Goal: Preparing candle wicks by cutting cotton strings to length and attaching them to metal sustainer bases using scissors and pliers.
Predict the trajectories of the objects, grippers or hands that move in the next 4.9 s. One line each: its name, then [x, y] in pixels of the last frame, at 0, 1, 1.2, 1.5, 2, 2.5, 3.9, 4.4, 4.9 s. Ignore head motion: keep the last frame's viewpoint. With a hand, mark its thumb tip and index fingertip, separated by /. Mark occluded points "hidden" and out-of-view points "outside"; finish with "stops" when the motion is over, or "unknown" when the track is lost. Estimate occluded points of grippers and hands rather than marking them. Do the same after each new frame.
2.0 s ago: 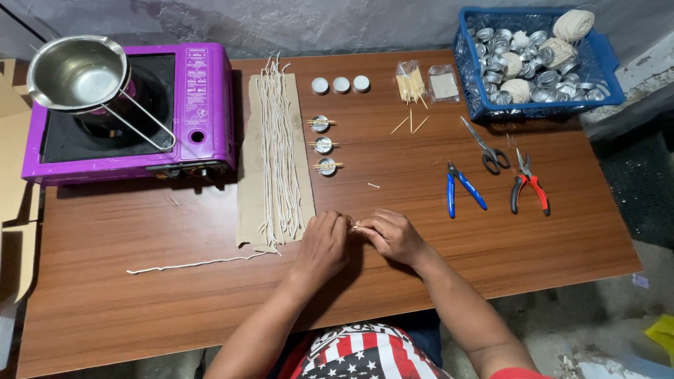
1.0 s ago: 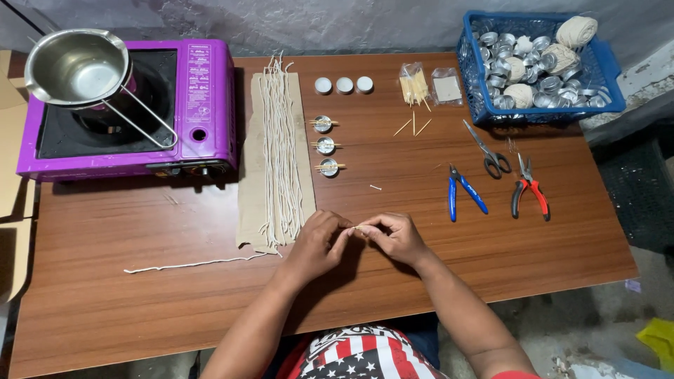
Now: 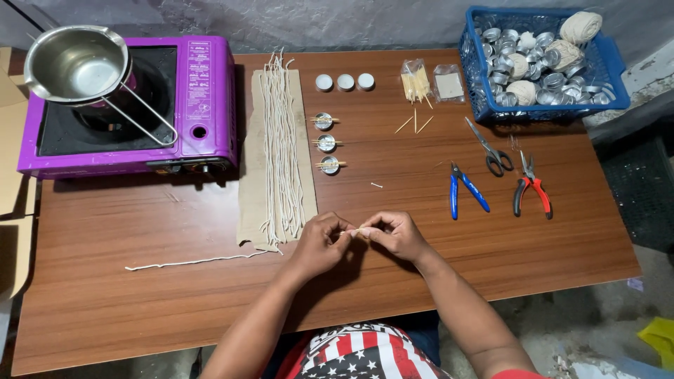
red and black needle-nose pliers: [530, 180] [530, 180] [530, 180] [530, 180] [530, 180] [530, 180] [439, 198] [377, 222] [369, 226]
pair of wooden toothpicks: [356, 231] [359, 232] [358, 232] [359, 230] [359, 227] [351, 216] [344, 208] stops
left hand: [352, 233]/[350, 234] [354, 239]/[354, 239] [355, 240]/[354, 241] [354, 237]/[355, 235] [352, 230]/[355, 226] [345, 220]/[347, 215] [340, 214]/[340, 213] [339, 210]/[340, 210] [337, 210]/[337, 208]
right hand: [364, 233]/[360, 230] [364, 234]/[361, 230] [364, 234]/[362, 232] [364, 231]/[362, 229] [366, 229]/[364, 225] [484, 182]/[485, 175] [440, 206]/[437, 208] [378, 238]/[388, 245] [369, 238]/[380, 246]

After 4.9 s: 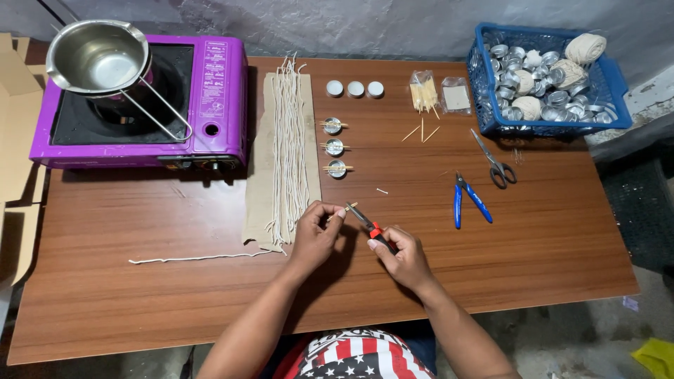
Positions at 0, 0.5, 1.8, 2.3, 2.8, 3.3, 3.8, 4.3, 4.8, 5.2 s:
red and black needle-nose pliers: [375, 232] [372, 233] [373, 232] [375, 236] [391, 245] [400, 249] [396, 254] [392, 255] stops
pair of wooden toothpicks: [348, 208] [347, 208] [348, 210] [350, 214] [361, 235] [367, 238] [368, 228] stops
left hand: [343, 214]/[343, 212] [342, 215]/[342, 212] [342, 215]/[342, 212] [345, 220]/[346, 220] [356, 240]/[354, 241] [362, 241]/[359, 244] [363, 232]/[363, 232] [360, 229]/[361, 228] stops
right hand: [373, 243]/[384, 252] [368, 245]/[379, 253] [369, 245]/[379, 252] [371, 248]/[383, 254] [384, 262]/[397, 262] [389, 266]/[402, 264] [384, 274]/[397, 275] [379, 276]/[398, 280] stops

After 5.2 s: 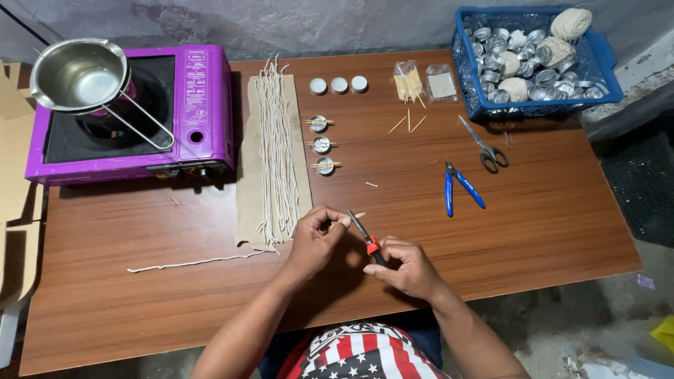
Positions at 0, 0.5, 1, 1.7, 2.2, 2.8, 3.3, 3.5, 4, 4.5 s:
pair of wooden toothpicks: [354, 218] [353, 218] [355, 219] [357, 236] [356, 235] [355, 234] [353, 234] [354, 235] [352, 222] [348, 217]
left hand: [348, 222]/[348, 222] [347, 223]/[347, 223] [348, 225]/[348, 224] [348, 240]/[349, 239] [348, 240]/[348, 239] [347, 240]/[348, 239] [345, 239]/[346, 238] [347, 239]/[348, 239] [347, 229]/[347, 227] [343, 224]/[343, 221]
right hand: [368, 268]/[388, 272] [365, 262]/[384, 267] [369, 264]/[382, 263] [382, 265]/[395, 256] [382, 267]/[397, 262] [380, 268]/[393, 262] [378, 271]/[391, 261] [379, 273]/[393, 266] [374, 274]/[387, 269] [370, 268]/[387, 268]

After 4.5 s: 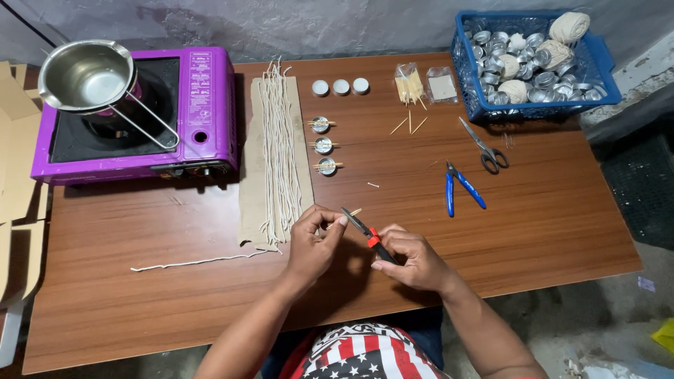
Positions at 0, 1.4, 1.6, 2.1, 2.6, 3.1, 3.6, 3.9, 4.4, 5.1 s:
red and black needle-nose pliers: [374, 239] [374, 235] [373, 237] [373, 235] [403, 206] [437, 186] stops
pair of wooden toothpicks: [351, 215] [351, 214] [351, 214] [350, 214] [330, 199] [334, 207] [344, 209] [360, 217] [389, 196] [402, 186]
left hand: [345, 221]/[345, 219] [345, 219]/[345, 219] [345, 220]/[345, 220] [343, 219]/[343, 218] [326, 205]/[326, 200] [330, 212]/[328, 204] [333, 214]/[335, 202] [347, 224]/[342, 216] [368, 190]/[369, 184] [366, 191]/[366, 189]
right hand: [372, 265]/[390, 265] [373, 262]/[389, 262] [372, 265]/[390, 263] [375, 264]/[389, 262] [400, 229]/[415, 235] [423, 208]/[440, 211] [412, 206]/[419, 201] [379, 222]/[375, 215] [398, 199]/[397, 195] [410, 190]/[408, 186]

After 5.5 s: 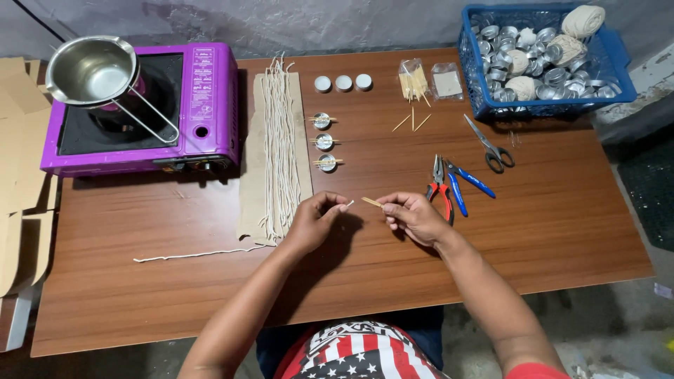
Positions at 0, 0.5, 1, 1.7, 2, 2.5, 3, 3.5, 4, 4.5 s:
pair of wooden toothpicks: [375, 203] [354, 216] [355, 222] [355, 226] [355, 230] [356, 232] [356, 236] [356, 238] [355, 238] [353, 226]
short white wick piece: [350, 203] [342, 211] [347, 219] [349, 224] [349, 228] [351, 231] [353, 235] [354, 239] [353, 238] [354, 224]
left hand: [346, 205]/[345, 201] [334, 209]/[338, 203] [342, 219]/[338, 210] [345, 223]/[332, 220] [343, 227]/[331, 224] [348, 231]/[332, 224] [350, 236]/[334, 227] [350, 240]/[333, 228] [350, 239]/[333, 227] [350, 235]/[347, 220]
right hand: [384, 209]/[379, 204] [364, 220]/[362, 221] [365, 226]/[364, 225] [366, 229]/[364, 229] [365, 232]/[364, 232] [365, 234]/[364, 235] [363, 237]/[361, 235] [362, 239]/[359, 237] [361, 239]/[358, 238] [361, 226]/[357, 224]

